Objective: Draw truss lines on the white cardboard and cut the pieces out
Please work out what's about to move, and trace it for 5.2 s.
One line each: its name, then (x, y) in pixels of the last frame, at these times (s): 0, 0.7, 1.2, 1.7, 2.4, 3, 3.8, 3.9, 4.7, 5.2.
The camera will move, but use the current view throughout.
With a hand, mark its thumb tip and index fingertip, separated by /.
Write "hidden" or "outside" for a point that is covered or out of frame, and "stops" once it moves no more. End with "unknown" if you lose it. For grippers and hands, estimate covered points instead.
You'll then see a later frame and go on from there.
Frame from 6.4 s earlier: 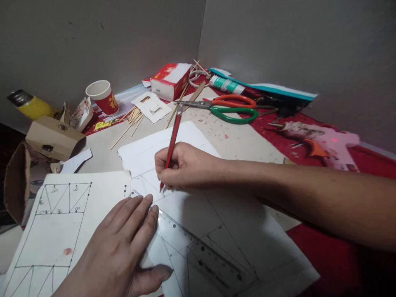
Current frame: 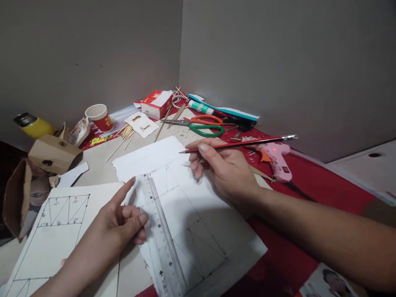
red pencil: (238, 144) (234, 144) (232, 145) (234, 147) (233, 146) (232, 157) (225, 162) (226, 162) (225, 166) (225, 169)
clear plastic ruler: (161, 235) (180, 226) (174, 238) (184, 233) (184, 241) (182, 249) (181, 225) (182, 224) (174, 224) (178, 226)
left hand: (155, 210)/(133, 180) (154, 198)/(139, 173) (173, 258)/(169, 209) (175, 250)/(171, 203) (176, 265)/(178, 214) (180, 284)/(179, 224) (167, 232)/(169, 195) (167, 230)/(165, 190) (170, 232)/(159, 191) (162, 222)/(159, 190)
right hand: (196, 143)/(187, 150) (190, 149)/(185, 152) (187, 151)/(183, 155) (187, 153)/(183, 156) (186, 153)/(184, 157) (184, 158)/(178, 162) (182, 163)/(176, 165) (182, 162)/(176, 164) unknown

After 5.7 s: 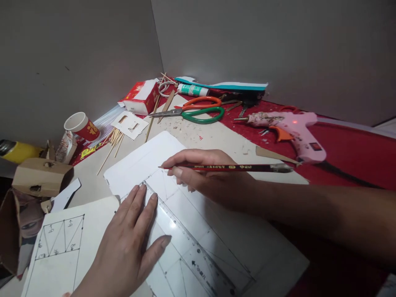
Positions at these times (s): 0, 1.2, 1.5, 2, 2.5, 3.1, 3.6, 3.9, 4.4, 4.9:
red pencil: (226, 167) (228, 168) (228, 168) (206, 147) (192, 153) (189, 152) (188, 156) (188, 156) (185, 164) (182, 169)
clear plastic ruler: (186, 239) (196, 231) (195, 230) (194, 230) (193, 232) (193, 233) (194, 236) (194, 234) (195, 237) (195, 234)
right hand: (174, 171)/(163, 171) (175, 171)/(164, 170) (176, 171)/(164, 172) (172, 163)/(167, 163) (158, 171)/(155, 171) (160, 171)/(157, 168) (158, 170)/(156, 170) (158, 169)/(156, 170) (159, 178)/(157, 181) (156, 181)/(155, 183)

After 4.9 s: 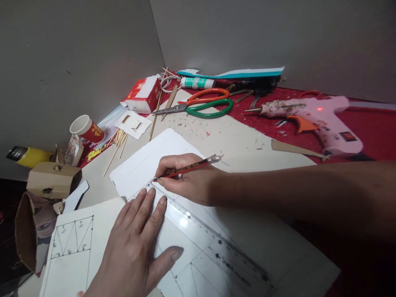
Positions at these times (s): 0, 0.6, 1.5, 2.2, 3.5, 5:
red pencil: (188, 168) (185, 173) (187, 172) (189, 168) (183, 161) (182, 171)
right hand: (162, 181)/(160, 184) (163, 183)/(158, 185) (166, 185)/(164, 188) (171, 186)/(173, 189) (176, 189)/(182, 192) (162, 182)/(159, 184)

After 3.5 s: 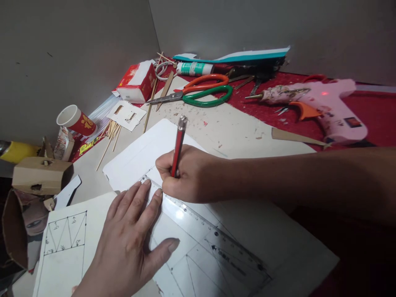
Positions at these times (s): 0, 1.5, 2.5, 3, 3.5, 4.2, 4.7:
red pencil: (178, 152) (177, 163) (180, 157) (182, 154) (182, 149) (182, 146) (188, 157)
clear plastic ruler: (199, 229) (198, 223) (198, 224) (198, 224) (199, 224) (198, 224) (198, 243)
left hand: (167, 235)/(163, 194) (167, 232)/(160, 190) (166, 233)/(160, 192) (167, 233)/(160, 192) (167, 234)/(160, 193) (168, 234)/(160, 194) (170, 235)/(159, 208)
right hand: (171, 182)/(176, 185) (156, 175)/(153, 177) (162, 176)/(164, 178) (167, 177)/(170, 179) (170, 177)/(173, 180) (170, 178)/(173, 181) (158, 172)/(151, 176)

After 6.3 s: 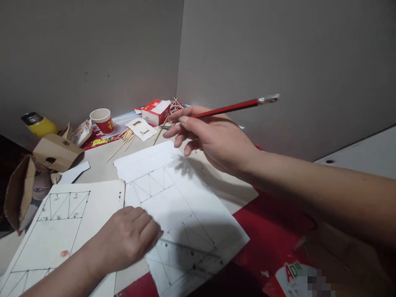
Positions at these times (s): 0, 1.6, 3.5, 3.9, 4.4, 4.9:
red pencil: (220, 111) hidden (256, 190) (257, 177) (246, 166) (231, 155)
white cardboard with pencil truss lines: (175, 213) (175, 213) (155, 192) (148, 177) (138, 172) (140, 156)
left hand: (158, 229)/(150, 238) (72, 161)/(76, 163) (83, 146)/(91, 142) (117, 182)/(121, 173) (108, 186)/(117, 167) (127, 203)/(130, 171)

